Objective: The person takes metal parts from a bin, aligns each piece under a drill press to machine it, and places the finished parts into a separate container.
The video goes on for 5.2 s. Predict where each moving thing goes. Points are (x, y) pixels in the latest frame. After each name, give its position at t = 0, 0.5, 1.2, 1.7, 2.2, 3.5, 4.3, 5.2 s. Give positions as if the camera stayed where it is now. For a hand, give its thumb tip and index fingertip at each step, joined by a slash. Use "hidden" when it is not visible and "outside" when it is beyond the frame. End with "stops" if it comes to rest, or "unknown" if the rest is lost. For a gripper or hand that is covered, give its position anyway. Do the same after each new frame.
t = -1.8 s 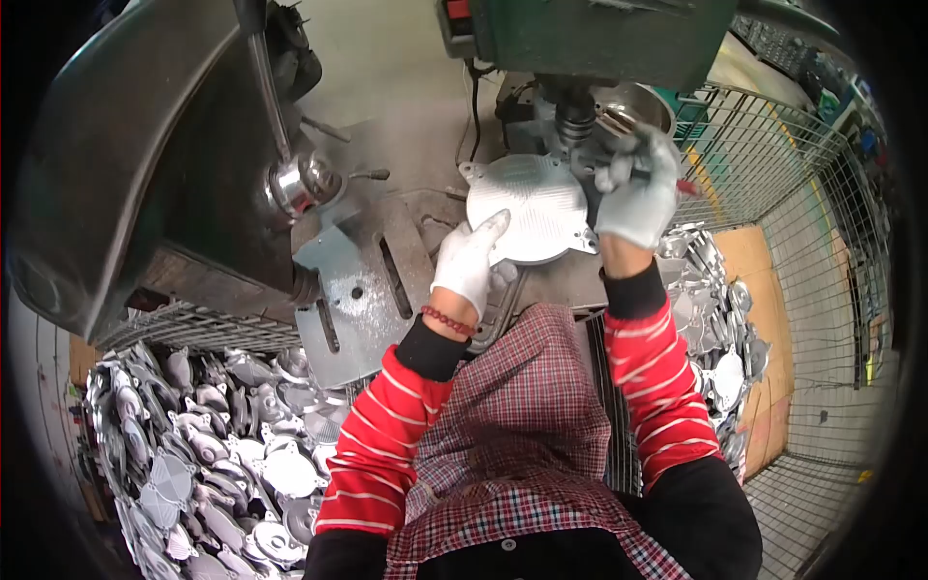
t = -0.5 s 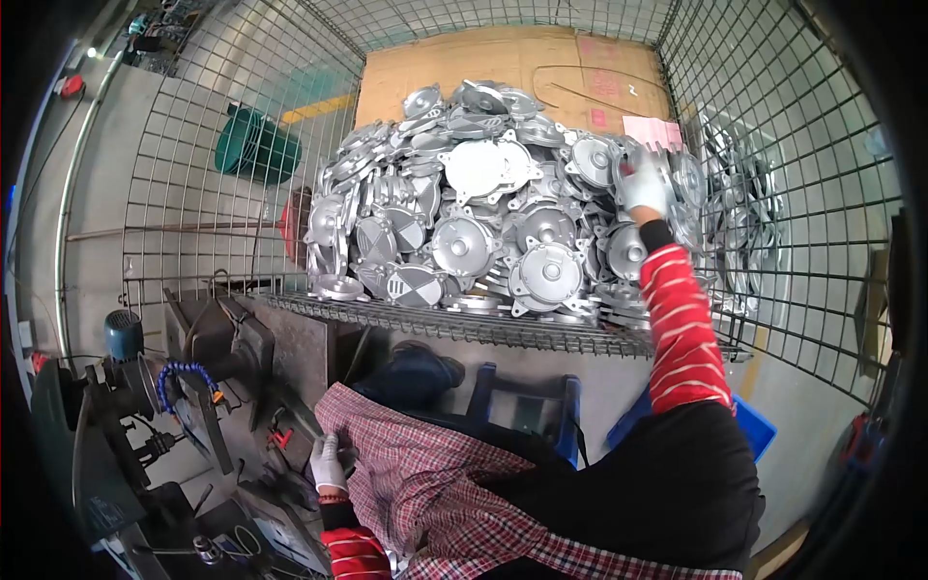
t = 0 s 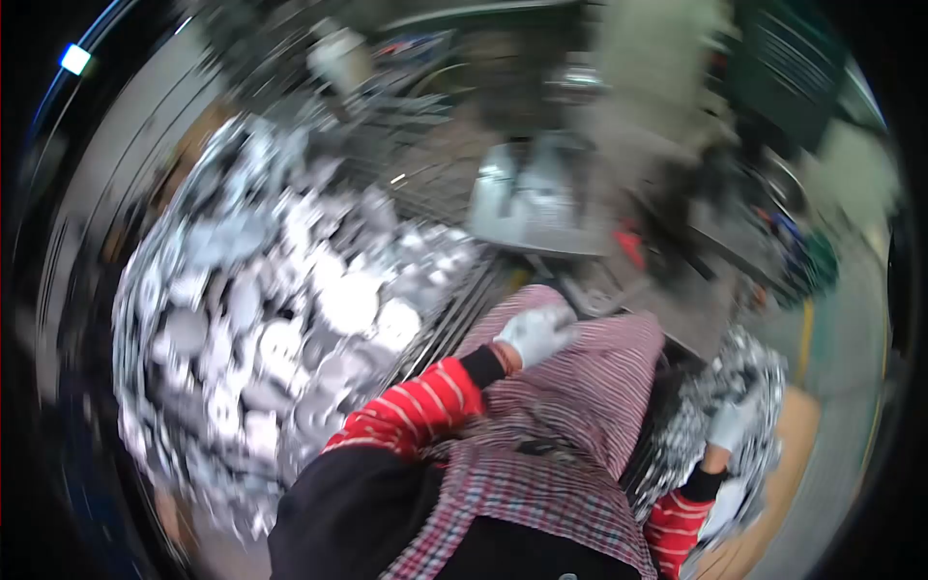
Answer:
round silver four-lug cover: hidden (351, 303) (473, 213) (486, 208) (487, 197) (490, 205) (706, 203) (705, 200)
red-handled paintbrush: (695, 510) (679, 299) (665, 302) (613, 189) (600, 126) (681, 112) (786, 217) (850, 220)
left hand: (567, 336)/(562, 320) (350, 303)/(330, 292) (451, 219)/(471, 227) (458, 206)/(461, 216) (460, 199)/(463, 209) (467, 205)/(470, 212) (688, 198)/(683, 206) (684, 194)/(681, 204)
right hand: (731, 379)/(746, 366) (672, 300)/(671, 289) (661, 295)/(661, 282) (636, 158)/(627, 156) (608, 85)/(596, 82) (674, 86)/(678, 78) (820, 205)/(812, 196) unknown

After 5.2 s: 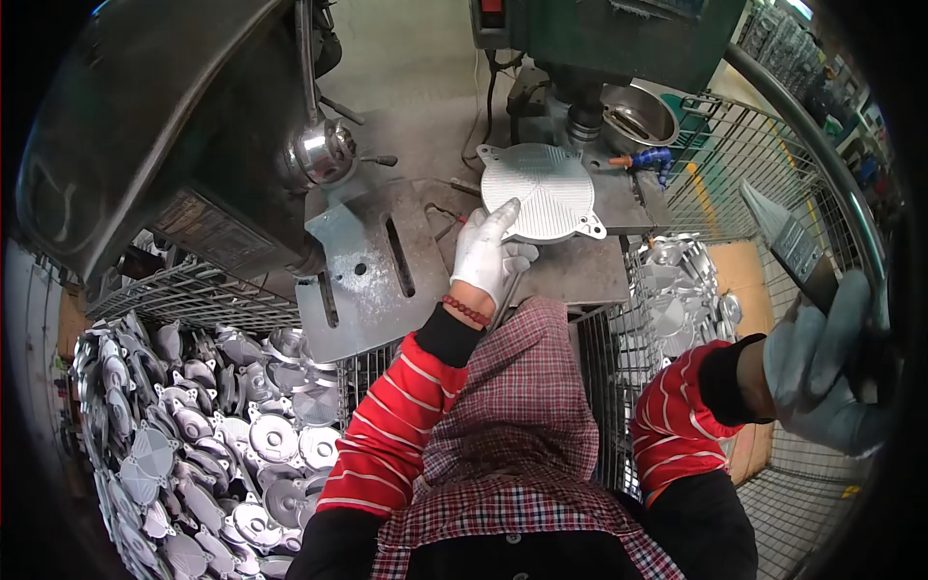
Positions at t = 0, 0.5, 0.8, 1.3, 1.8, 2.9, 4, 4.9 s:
round silver four-lug cover: (538, 191) (538, 194) (537, 191) (537, 271) (702, 513) hidden hidden hidden
round silver four-lug cover: (273, 438) (273, 438) (273, 438) hidden hidden (272, 437) (332, 339) (320, 319)
red-handled paintbrush: (815, 283) (835, 278) (765, 215) (724, 301) (717, 487) (603, 326) (549, 351) (379, 228)
long curved steel drill feed lever: (819, 152) (837, 140) (829, 75) stops
left hand: (508, 202)/(510, 209) (512, 203)/(521, 207) (511, 201)/(522, 207) (512, 280)/(529, 273) (639, 378)/(629, 368) (276, 440)/(274, 443) (329, 382)/(312, 376) (283, 345)/(292, 339)

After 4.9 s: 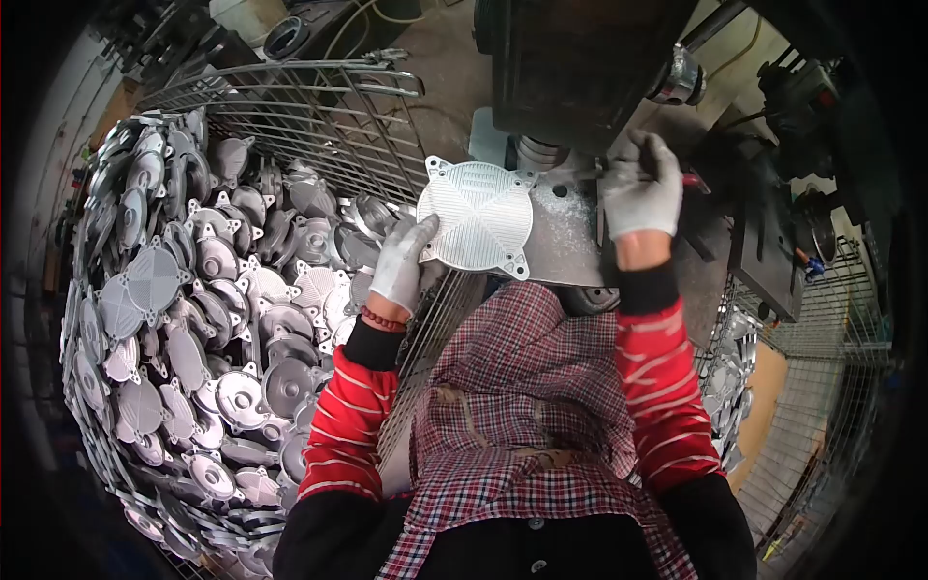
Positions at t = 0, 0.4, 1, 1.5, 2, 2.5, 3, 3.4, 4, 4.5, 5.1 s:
round silver four-lug cover: (476, 216) (481, 210) (484, 211) (497, 233) (752, 238) (754, 234) (755, 234) (754, 236) (754, 238) (742, 272) (643, 560)
red-handled paintbrush: (635, 174) (690, 158) (830, 128) (823, 253) (839, 297) hidden hidden hidden (876, 386) (823, 405) (661, 561)
straight drill feed lever with chrome hub: (716, 23) (720, 28) (760, 71) (713, 10) stops
left hand: (432, 225)/(438, 222) (435, 216)/(440, 224) (440, 214)/(445, 214) (456, 233)/(459, 232) (731, 222)/(726, 230) (734, 218)/(727, 225) (737, 218)/(728, 223) (737, 217)/(733, 229) (735, 219)/(733, 232) (725, 263)/(721, 262) (678, 380)/(663, 378)

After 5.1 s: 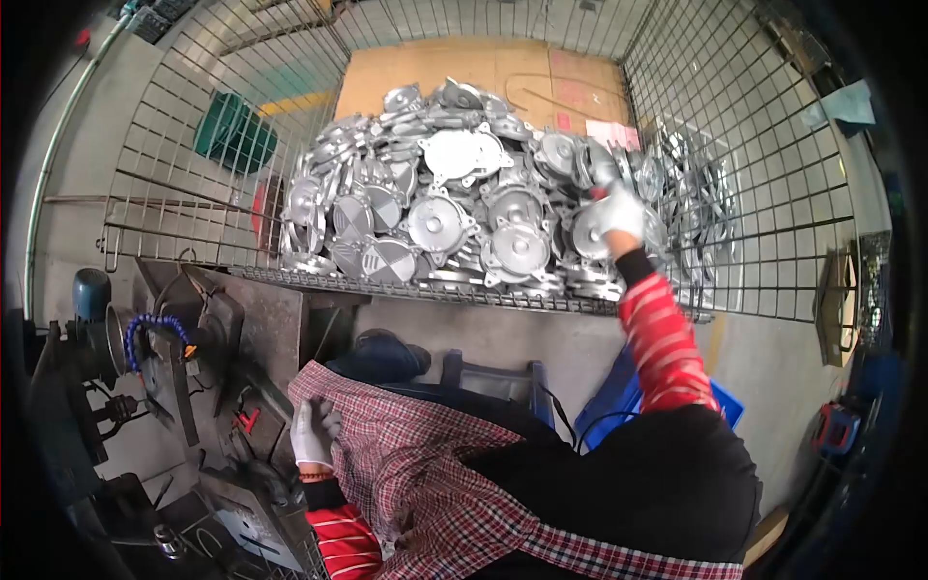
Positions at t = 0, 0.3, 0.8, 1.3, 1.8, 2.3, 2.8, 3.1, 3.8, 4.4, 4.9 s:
round silver four-lug cover: (606, 229) (645, 230) hidden hidden hidden hidden hidden hidden hidden hidden hidden
round silver four-lug cover: hidden hidden hidden (399, 573) outside (273, 564) (273, 560) (275, 561) (272, 562) (276, 567) (167, 442)
red-handled paintbrush: (605, 191) (609, 204) (286, 337) (256, 464) (258, 494) (211, 511) (212, 542) (191, 547) (140, 557) (139, 502) (116, 398)
left hand: (300, 401)/(315, 398) (287, 409)/(298, 406) (337, 512)/(332, 508) (371, 562)/(386, 569) outside (285, 578)/(291, 571) (282, 576)/(282, 566) (282, 575)/(283, 566) (279, 575)/(279, 569) outside/(271, 570) (172, 456)/(176, 451)
right hand: (598, 197)/(607, 196) (602, 208)/(611, 203) (288, 340)/(270, 339) (257, 468)/(252, 464) (257, 493)/(252, 496) (181, 500)/(184, 504) (187, 535)/(192, 539) unknown

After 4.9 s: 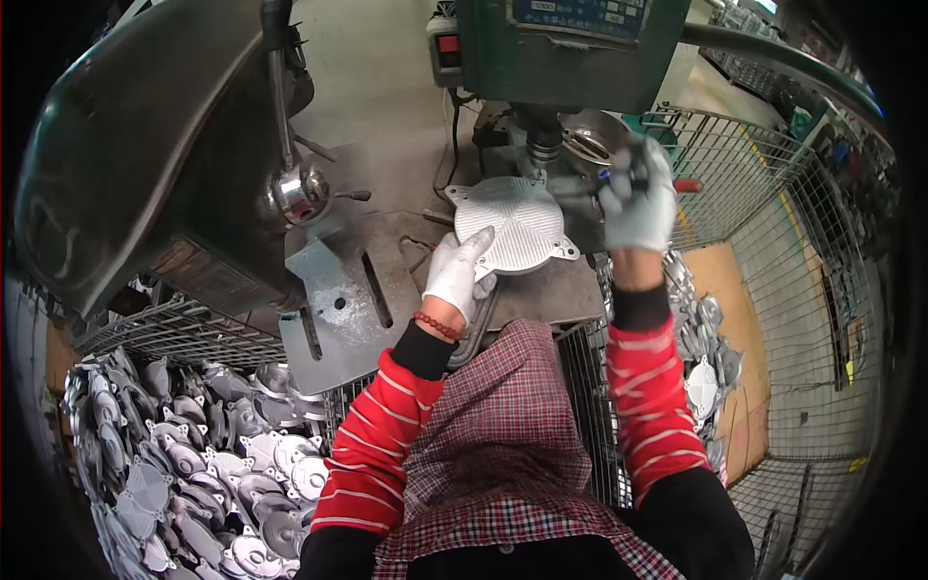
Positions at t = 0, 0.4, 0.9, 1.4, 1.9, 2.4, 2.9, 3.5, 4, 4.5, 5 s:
round silver four-lug cover: (509, 225) (510, 224) (508, 225) (510, 225) (507, 225) (511, 237) (707, 393) hidden hidden hidden hidden
round silver four-lug cover: hidden hidden hidden hidden hidden hidden hidden hidden (265, 459) (302, 386) (318, 385)
red-handled paintbrush: (624, 186) (789, 144) (788, 275) (772, 289) (819, 238) (632, 202) (727, 424) (683, 380) (634, 336) (534, 347) (517, 350)
long curved steel drill feed lever: (790, 61) (790, 61) (769, 144) (760, 145) (773, 84) hidden hidden hidden hidden hidden hidden
left hand: (491, 233)/(490, 235) (491, 230)/(487, 236) (486, 230)/(487, 233) (485, 231)/(494, 236) (486, 229)/(495, 231) (483, 261)/(486, 252) (672, 387)/(656, 386) (408, 421)/(406, 419) (293, 471)/(284, 467) (280, 405)/(272, 394) (280, 391)/(297, 389)
right hand: (649, 148)/(634, 142) (780, 133)/(765, 117) (854, 385)/(841, 376) (812, 303)/(815, 296) (818, 241)/(833, 226) (649, 170)/(632, 158) (725, 413)/(718, 408) (695, 373)/(687, 371) (624, 340)/(626, 335) (517, 350)/(515, 335) (501, 348)/(496, 338)

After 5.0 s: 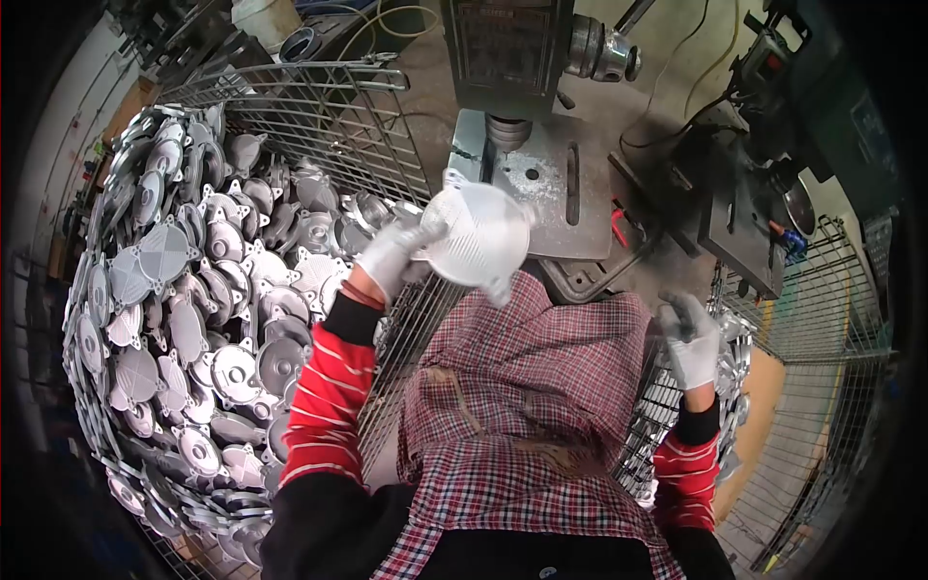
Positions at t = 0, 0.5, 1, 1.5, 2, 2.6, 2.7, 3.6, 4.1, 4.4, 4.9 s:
round silver four-lug cover: (476, 235) (467, 217) (476, 204) (478, 204) (477, 207) (719, 229) stops
red-handled paintbrush: (679, 319) (638, 266) (691, 175) (739, 38) (797, 166) (812, 260) (812, 249) hidden (885, 371) hidden (853, 307)
straight drill feed lever with chrome hub: (634, 14) (634, 14) (647, 9) (678, 23) (673, 8) outside stops
left hand: (432, 217)/(443, 227) (440, 194)/(437, 195) (450, 177)/(448, 177) (452, 179)/(448, 177) (449, 181)/(445, 178) (709, 183)/(704, 186) (711, 184)/(707, 189) (717, 186)/(713, 189) (712, 182)/(711, 189) stops
right hand: (668, 308)/(667, 297) (619, 254)/(619, 241) outside unknown

